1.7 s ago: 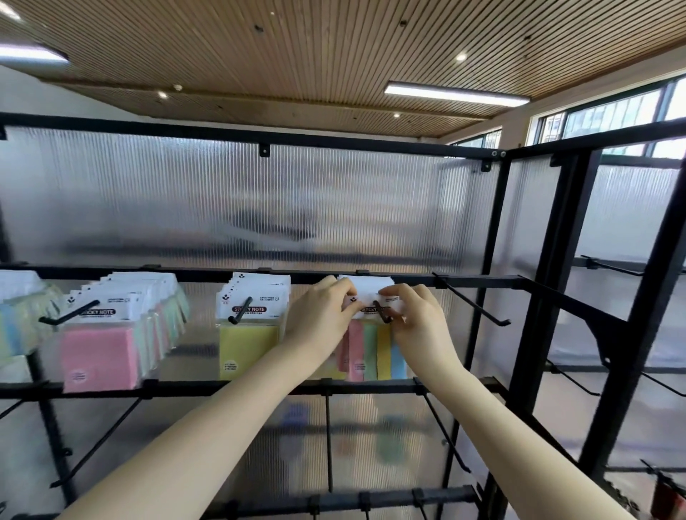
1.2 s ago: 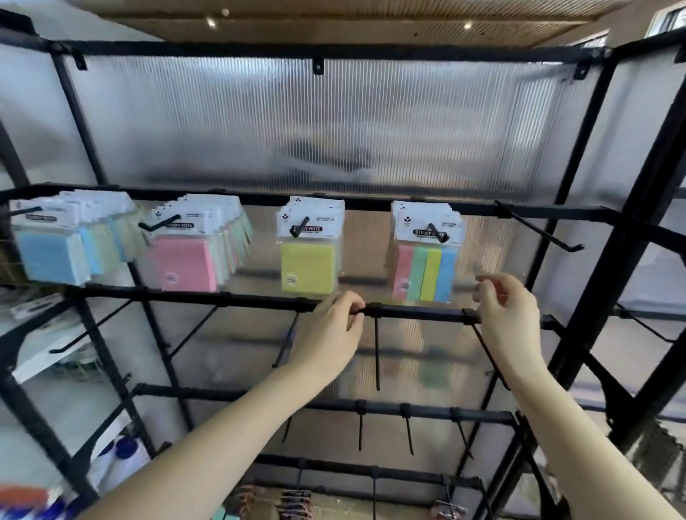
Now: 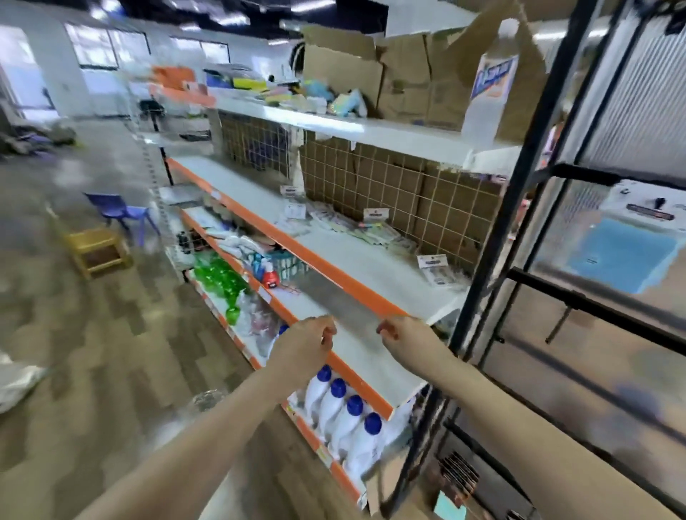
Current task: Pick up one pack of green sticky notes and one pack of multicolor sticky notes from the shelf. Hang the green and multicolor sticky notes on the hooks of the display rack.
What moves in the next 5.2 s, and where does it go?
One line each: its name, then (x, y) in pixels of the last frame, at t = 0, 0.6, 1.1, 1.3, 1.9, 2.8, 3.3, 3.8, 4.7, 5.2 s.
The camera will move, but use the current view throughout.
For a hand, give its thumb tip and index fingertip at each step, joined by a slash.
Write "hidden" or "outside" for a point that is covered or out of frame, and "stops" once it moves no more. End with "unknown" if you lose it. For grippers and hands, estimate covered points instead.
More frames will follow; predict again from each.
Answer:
green sticky note pack: hidden (343, 224) (343, 224) (343, 224) (340, 224) (332, 226) (336, 231) (347, 247) (517, 309) outside
multicolor sticky note pack: (375, 223) (375, 223) (375, 223) (375, 223) (383, 232) (360, 251) (365, 253) (364, 262) (615, 425) outside
left hand: (322, 332)/(333, 330) (320, 250)/(326, 248) (324, 221)/(330, 218) (333, 221)/(343, 215) (334, 231)/(345, 223) (322, 219)/(327, 221) (330, 223)/(336, 221) (353, 236)/(356, 233) (540, 276)/(546, 301) outside
right hand: (387, 329)/(381, 333) (358, 255)/(354, 255) (357, 221)/(363, 211) (355, 225)/(371, 215) (368, 241)/(378, 236) (344, 260)/(355, 256) (369, 246)/(368, 242) (371, 242)/(375, 245) (683, 404)/(661, 400) outside

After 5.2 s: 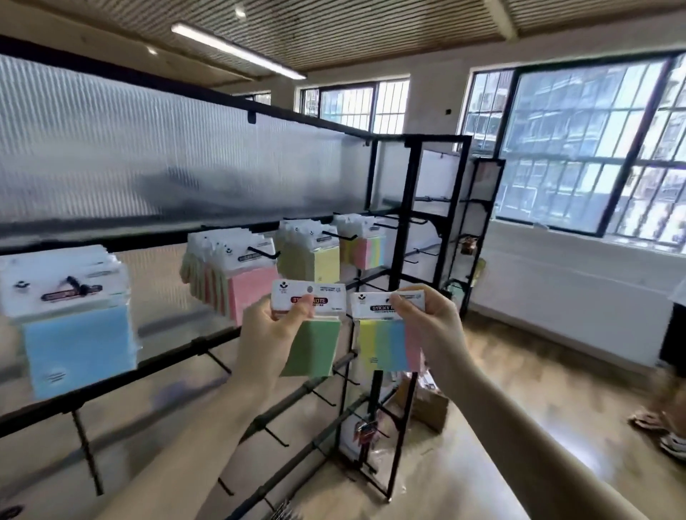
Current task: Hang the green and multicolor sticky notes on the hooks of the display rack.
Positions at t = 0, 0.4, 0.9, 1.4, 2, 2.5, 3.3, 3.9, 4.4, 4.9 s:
green sticky note pack: (311, 329) (345, 286) (397, 259) (411, 244) (375, 253) (389, 262) (439, 274) (453, 242) (435, 239) (413, 237)
multicolor sticky note pack: (388, 331) (402, 289) (412, 255) (406, 245) (380, 244) stops
left hand: (313, 296)/(306, 309) (348, 263)/(342, 271) (396, 242)/(394, 246) (404, 226)/(407, 229) (369, 237)/(370, 241) (380, 243)/(379, 246) (433, 252)/(434, 252) (440, 222)/(439, 222) (424, 219)/(426, 219) (400, 219)/(402, 220)
right hand: (391, 298)/(393, 304) (403, 263)/(403, 267) (409, 234)/(410, 236) (397, 222)/(396, 225) (377, 226)/(384, 227) (408, 210)/(408, 205) (428, 249)/(433, 251) (445, 221)/(446, 217) (427, 220)/(423, 218) (405, 221)/(407, 217)

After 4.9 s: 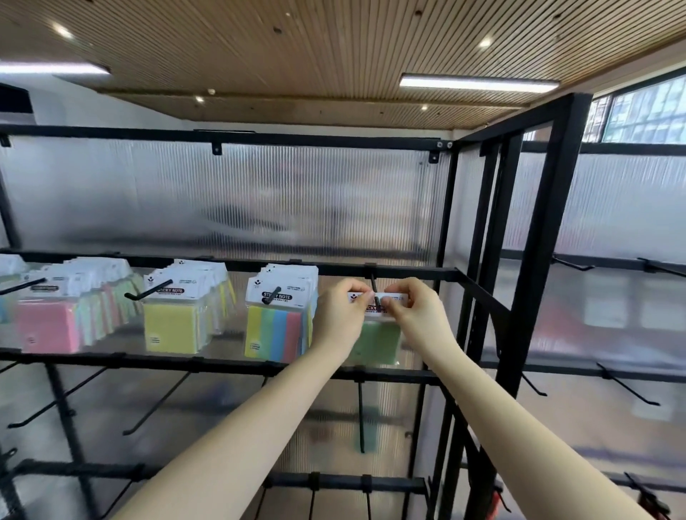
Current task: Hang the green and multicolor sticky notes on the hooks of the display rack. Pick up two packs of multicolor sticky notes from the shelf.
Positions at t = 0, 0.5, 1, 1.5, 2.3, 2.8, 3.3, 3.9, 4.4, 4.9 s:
green sticky note pack: (375, 330) (375, 298) (371, 301) (371, 301) hidden hidden hidden hidden hidden hidden
left hand: (369, 290)/(372, 292) (364, 268)/(360, 275) (343, 308)/(340, 313) (243, 431)/(251, 434) outside outside outside outside outside outside
right hand: (384, 295)/(387, 289) (383, 273)/(391, 280) (398, 320)/(400, 333) (276, 416)/(281, 427) outside outside outside outside outside outside

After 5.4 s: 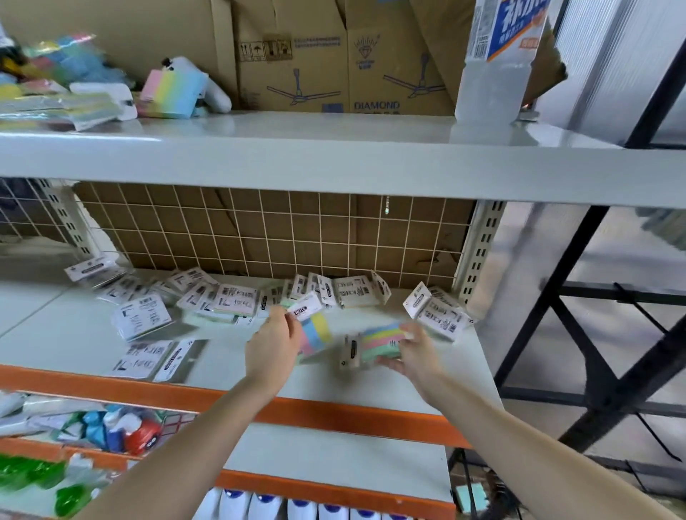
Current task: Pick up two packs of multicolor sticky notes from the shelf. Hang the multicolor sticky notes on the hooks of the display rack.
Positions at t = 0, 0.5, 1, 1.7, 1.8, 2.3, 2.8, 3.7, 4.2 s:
multicolor sticky note pack: (310, 327) (308, 350) (287, 351) (378, 312) (417, 320) outside outside outside outside
multicolor sticky note pack: (375, 344) (365, 362) (370, 375) (438, 342) (479, 351) outside outside outside outside
left hand: (289, 313)/(284, 319) (278, 331)/(278, 337) (251, 334)/(256, 330) (363, 276)/(367, 274) (408, 277)/(412, 275) outside outside outside outside
right hand: (396, 341)/(396, 326) (354, 347)/(362, 323) (354, 347)/(361, 342) (449, 303)/(440, 301) (493, 309)/(487, 307) outside outside outside outside

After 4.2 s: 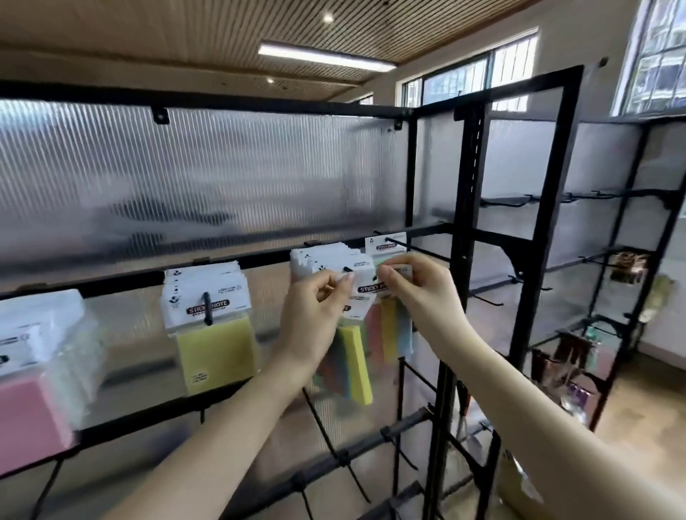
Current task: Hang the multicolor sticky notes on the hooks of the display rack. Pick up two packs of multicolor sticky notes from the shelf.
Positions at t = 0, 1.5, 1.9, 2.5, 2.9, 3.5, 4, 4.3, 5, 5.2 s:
multicolor sticky note pack: (348, 343) (394, 329) (374, 315) (357, 312) (358, 309) (358, 309) hidden hidden hidden hidden
multicolor sticky note pack: (390, 317) (407, 312) hidden hidden hidden hidden hidden hidden hidden hidden
left hand: (353, 273)/(343, 306) (375, 262)/(377, 259) (370, 266)/(370, 272) (334, 284)/(315, 265) (329, 315)/(315, 315) outside unknown
right hand: (376, 266)/(377, 268) (397, 262)/(385, 268) (376, 268)/(381, 269) (361, 282)/(366, 254) (378, 286)/(388, 273) outside unknown

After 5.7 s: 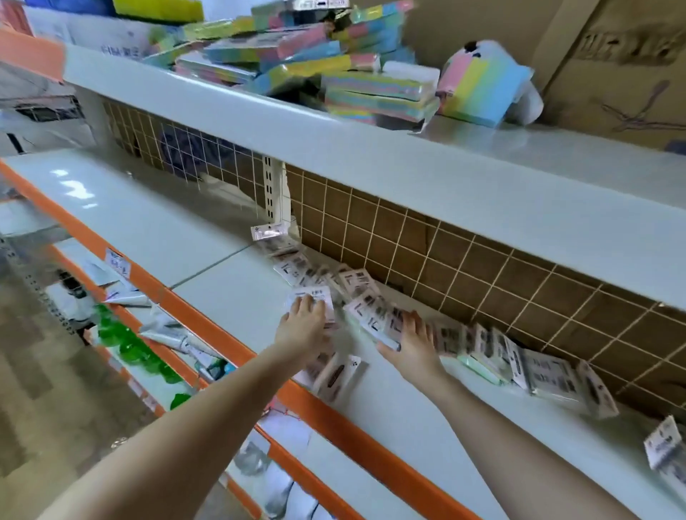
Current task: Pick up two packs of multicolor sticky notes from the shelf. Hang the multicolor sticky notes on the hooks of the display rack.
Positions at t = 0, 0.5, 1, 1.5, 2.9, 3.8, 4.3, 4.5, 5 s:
multicolor sticky note pack: (313, 303) (319, 307) (327, 307) (370, 355) outside hidden hidden hidden hidden
green sticky note pack: (398, 327) (400, 335) (413, 364) (422, 406) (455, 471) hidden hidden hidden hidden
left hand: (328, 335)/(321, 301) (319, 331)/(322, 309) (316, 298)/(322, 304) (377, 317)/(367, 326) outside unknown
right hand: (375, 341)/(405, 309) (380, 343)/(404, 326) (440, 349)/(437, 363) (445, 425)/(474, 408) outside unknown

